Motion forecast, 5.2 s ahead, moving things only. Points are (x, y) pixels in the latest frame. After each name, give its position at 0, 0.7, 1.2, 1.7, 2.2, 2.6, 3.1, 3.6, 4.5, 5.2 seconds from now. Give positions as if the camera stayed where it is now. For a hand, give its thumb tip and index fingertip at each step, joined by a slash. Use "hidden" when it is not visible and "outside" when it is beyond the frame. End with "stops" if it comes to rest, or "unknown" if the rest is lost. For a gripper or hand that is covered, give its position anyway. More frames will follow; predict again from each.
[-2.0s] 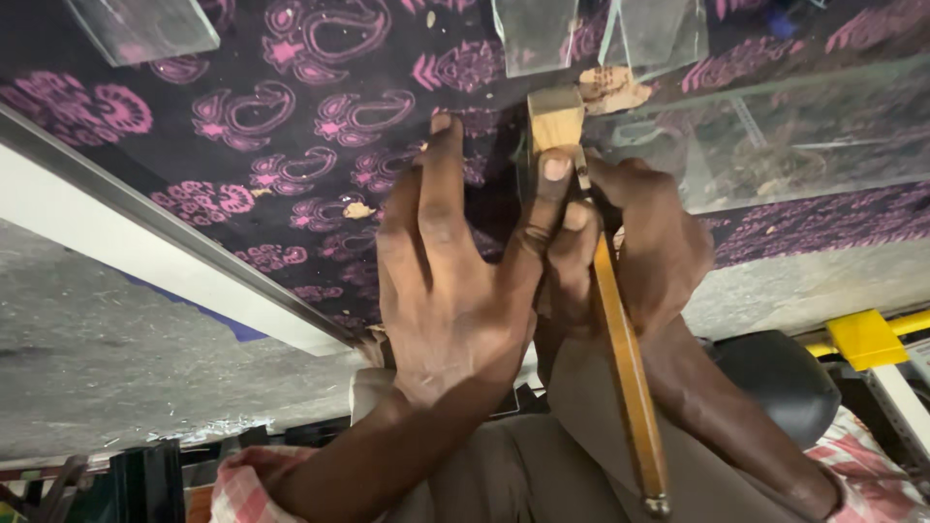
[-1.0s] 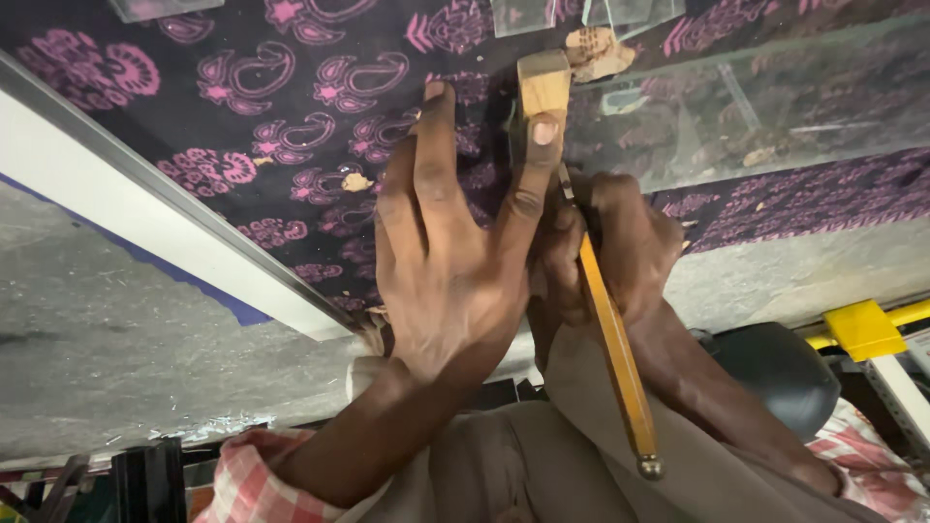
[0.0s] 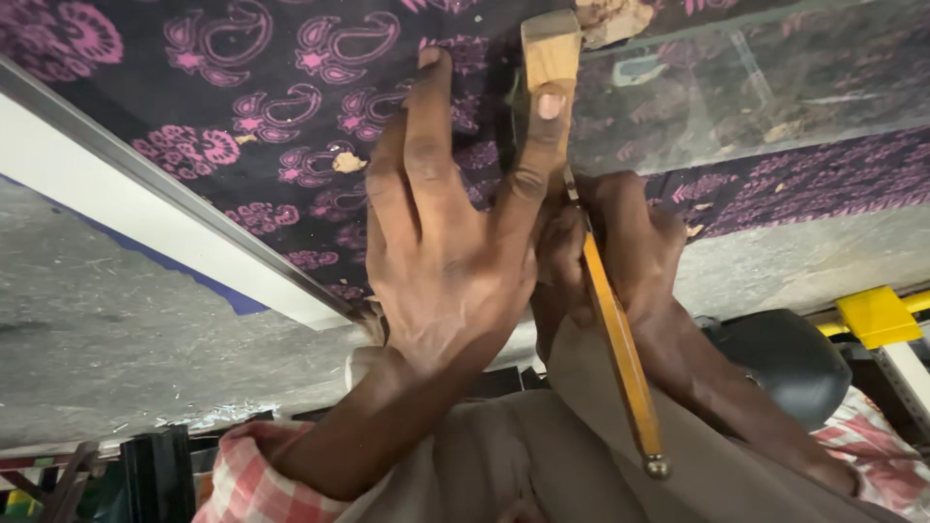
yellow-handled glass cutter: (610, 320) (602, 325) (605, 334) (620, 334) (502, 76) hidden hidden hidden hidden (615, 198)
wooden straightedge stick: (549, 122) (549, 120) (563, 127) (413, 264) (317, 176) hidden hidden hidden outside hidden
long clear glass sheet: (763, 83) (763, 83) (763, 83) (763, 83) (763, 83) (763, 83) (763, 83) (763, 83) (763, 83) outside
left hand: (492, 180)/(540, 105) (511, 181)/(537, 103) (527, 219)/(551, 141) (347, 302)/(280, 251) (340, 183)/(305, 158) (471, 213)/(453, 181) (457, 213)/(446, 182) (459, 217)/(453, 187) (491, 97)/(500, 64) (625, 198)/(618, 175)
right hand: (571, 204)/(581, 191) (567, 224)/(576, 202) (573, 231)/(587, 222) (551, 280)/(557, 260) (449, 130)/(448, 118) (469, 125)/(467, 111) (411, 87)/(409, 67) (416, 100)/(414, 78) (462, 152)/(442, 113) (630, 239)/(606, 177)

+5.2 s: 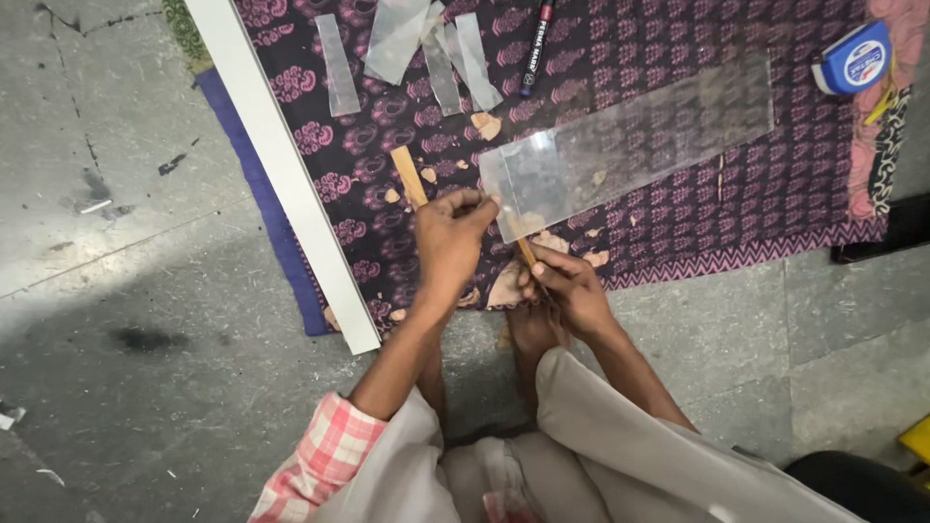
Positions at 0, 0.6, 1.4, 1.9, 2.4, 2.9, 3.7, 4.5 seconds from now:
yellow-handled glass cutter: (526, 250) (532, 251) (524, 269) (527, 274) (542, 287) (577, 280) (575, 283) (582, 287)
wooden straightedge stick: (424, 212) (424, 212) (424, 212) (424, 212) (424, 212) (424, 212) (424, 212) (406, 246)
long clear glass sheet: (634, 142) (635, 140) (640, 132) (640, 132) (640, 132) (641, 160) (599, 168) (595, 189)
small clear glass strip: (500, 196) (501, 198) (462, 171) (446, 149) (437, 109) stops
left hand: (492, 200)/(494, 203) (492, 199)/(493, 200) (452, 179)/(454, 183) (436, 160)/(437, 162) (418, 189)/(382, 171) (504, 206)/(470, 188) (461, 220)/(438, 192) (404, 233)/(375, 206)
right hand: (538, 265)/(522, 246) (546, 266)/(527, 250) (539, 288)/(522, 281) (540, 293)/(524, 289) (549, 314)/(537, 302) (560, 292)/(561, 296) (559, 302)/(560, 302) (566, 304)/(566, 305)

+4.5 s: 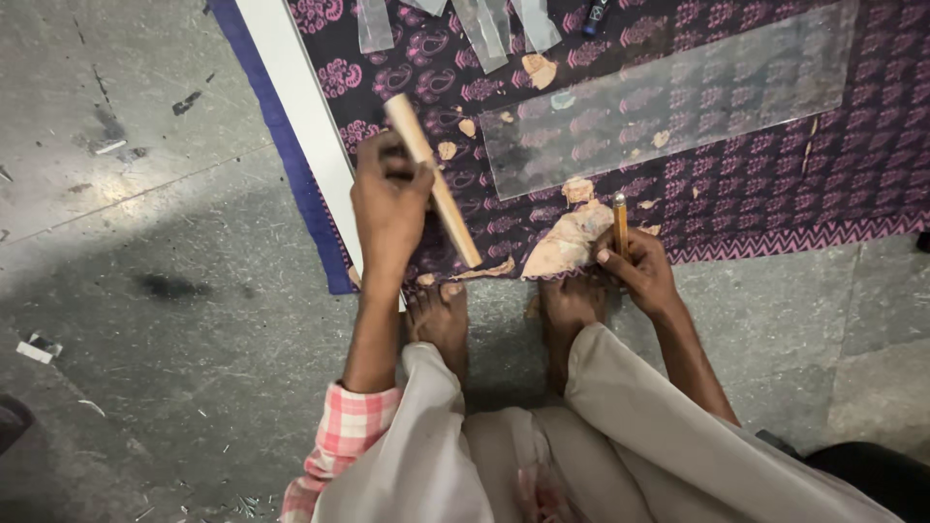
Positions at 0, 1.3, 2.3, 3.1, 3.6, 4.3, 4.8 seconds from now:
yellow-handled glass cutter: (622, 237) (616, 242) (610, 236) (610, 231) (689, 263) (635, 257) (665, 240)
wooden straightedge stick: (433, 180) (451, 159) (439, 165) (435, 183) (457, 164) (470, 155) (460, 157)
left hand: (429, 164)/(398, 129) (495, 200)/(445, 134) (491, 203)/(454, 134) (492, 208)/(455, 144) (499, 206)/(464, 130) (500, 201)/(471, 111) (496, 203)/(469, 121)
right hand: (602, 254)/(602, 255) (597, 262)/(595, 262) (600, 250)/(588, 263) (602, 245)/(593, 264) (658, 243)/(651, 246) (626, 229)/(635, 222) (637, 211)/(627, 194)

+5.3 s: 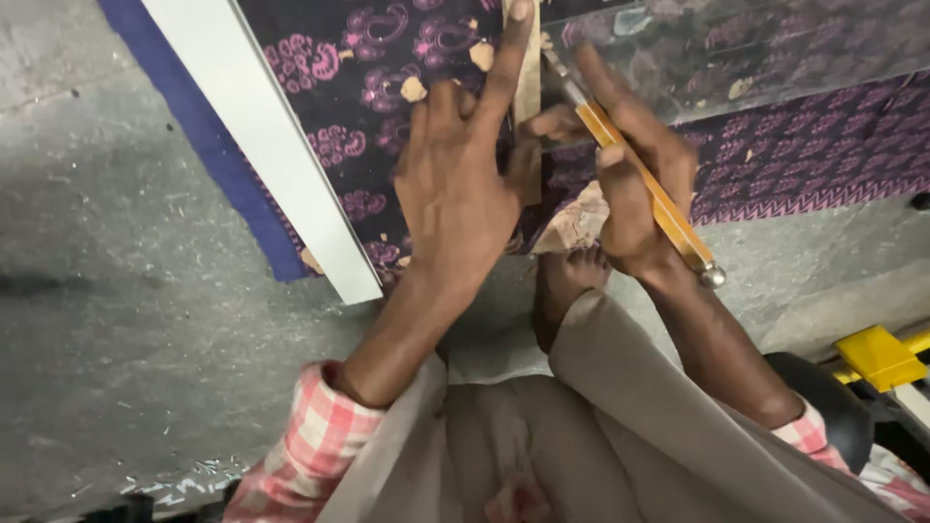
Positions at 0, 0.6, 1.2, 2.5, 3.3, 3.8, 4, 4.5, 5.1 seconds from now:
yellow-handled glass cutter: (632, 166) (593, 154) (575, 148) (557, 148) (536, 140) (540, 127) (538, 126) (554, 147) (549, 140)
wooden straightedge stick: (527, 90) (513, 48) (503, 65) (492, 55) (490, 54) (492, 50) (492, 51) (493, 56) (488, 69)
left hand: (512, 139)/(516, 23) (526, 133)/(499, 27) (508, 155)/(502, 31) (498, 153)/(493, 27) (503, 159)/(492, 39) (508, 150)/(493, 33) (500, 157)/(494, 29) (499, 175)/(491, 29) (493, 152)/(494, 35)
right hand: (610, 144)/(599, 57) (551, 123)/(563, 47) (553, 118)/(554, 55) (522, 121)/(538, 57) (505, 107)/(524, 47) (509, 90)/(526, 36) (506, 91)/(525, 36) (517, 113)/(532, 49) (517, 111)/(527, 61)

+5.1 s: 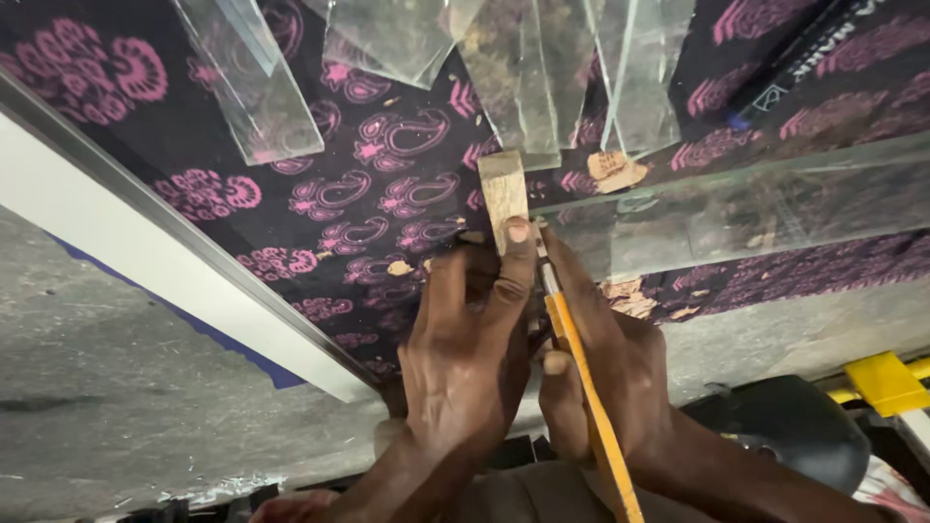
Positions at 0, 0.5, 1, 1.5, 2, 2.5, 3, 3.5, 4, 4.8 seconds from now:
yellow-handled glass cutter: (584, 378) (591, 377) (589, 375) (587, 372) (585, 373) (569, 391) (566, 396) (558, 385) (550, 365) (550, 371)
wooden straightedge stick: (513, 235) (512, 227) (505, 218) (507, 210) (509, 202) (506, 221) (539, 255) (540, 237) (530, 234) (535, 258)
left hand: (514, 317)/(524, 221) (521, 307)/(533, 222) (516, 282)/(530, 212) (520, 286)/(530, 210) (522, 283)/(533, 209) (535, 294)/(536, 209) (547, 316)/(563, 255) (539, 310)/(551, 236) (533, 294)/(550, 223) (530, 288)/(545, 224)
right hand: (548, 343)/(561, 238) (550, 328)/(566, 232) (553, 338)/(568, 236) (552, 334)/(568, 227) (553, 340)/(572, 238) (533, 363)/(572, 257) (526, 375)/(578, 272) (534, 365)/(595, 270) (524, 357)/(573, 262) (530, 360)/(568, 276)

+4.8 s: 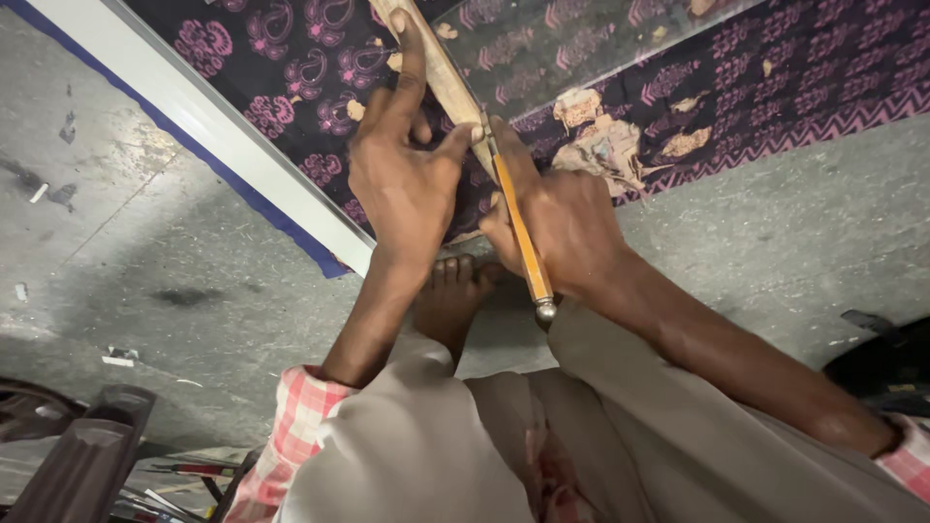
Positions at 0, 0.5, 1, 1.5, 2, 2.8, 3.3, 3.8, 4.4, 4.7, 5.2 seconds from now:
yellow-handled glass cutter: (517, 222) (514, 228) (524, 235) (528, 235) (528, 233) (520, 234) (508, 218) (639, 230) (582, 207) (566, 203) (568, 202)
wooden straightedge stick: (443, 80) (446, 84) (448, 87) (437, 63) (440, 66) (443, 66) (439, 62) (444, 74) (404, 92) stops
long clear glass sheet: (632, 26) (632, 26) (632, 26) (632, 26) (632, 26) (632, 26) (632, 26) (632, 26) (632, 26) (672, 27) (659, 33)
left hand: (472, 132)/(412, 21) (476, 134)/(415, 30) (472, 136)/(413, 31) (476, 127)/(410, 19) (471, 130)/(404, 18) (475, 127)/(403, 13) (469, 124)/(399, 16) (474, 143)/(410, 34) (451, 131)/(421, 91) (491, 147)/(408, 72) (465, 112)/(454, 121)
right hand: (497, 214)/(509, 120) (503, 220)/(513, 129) (508, 218)/(514, 127) (514, 221)/(518, 136) (512, 212)/(507, 130) (505, 202)/(504, 123) (488, 186)/(486, 100) (610, 188)/(598, 133) (571, 250)/(569, 251) (577, 240)/(558, 231) (578, 240)/(561, 236)

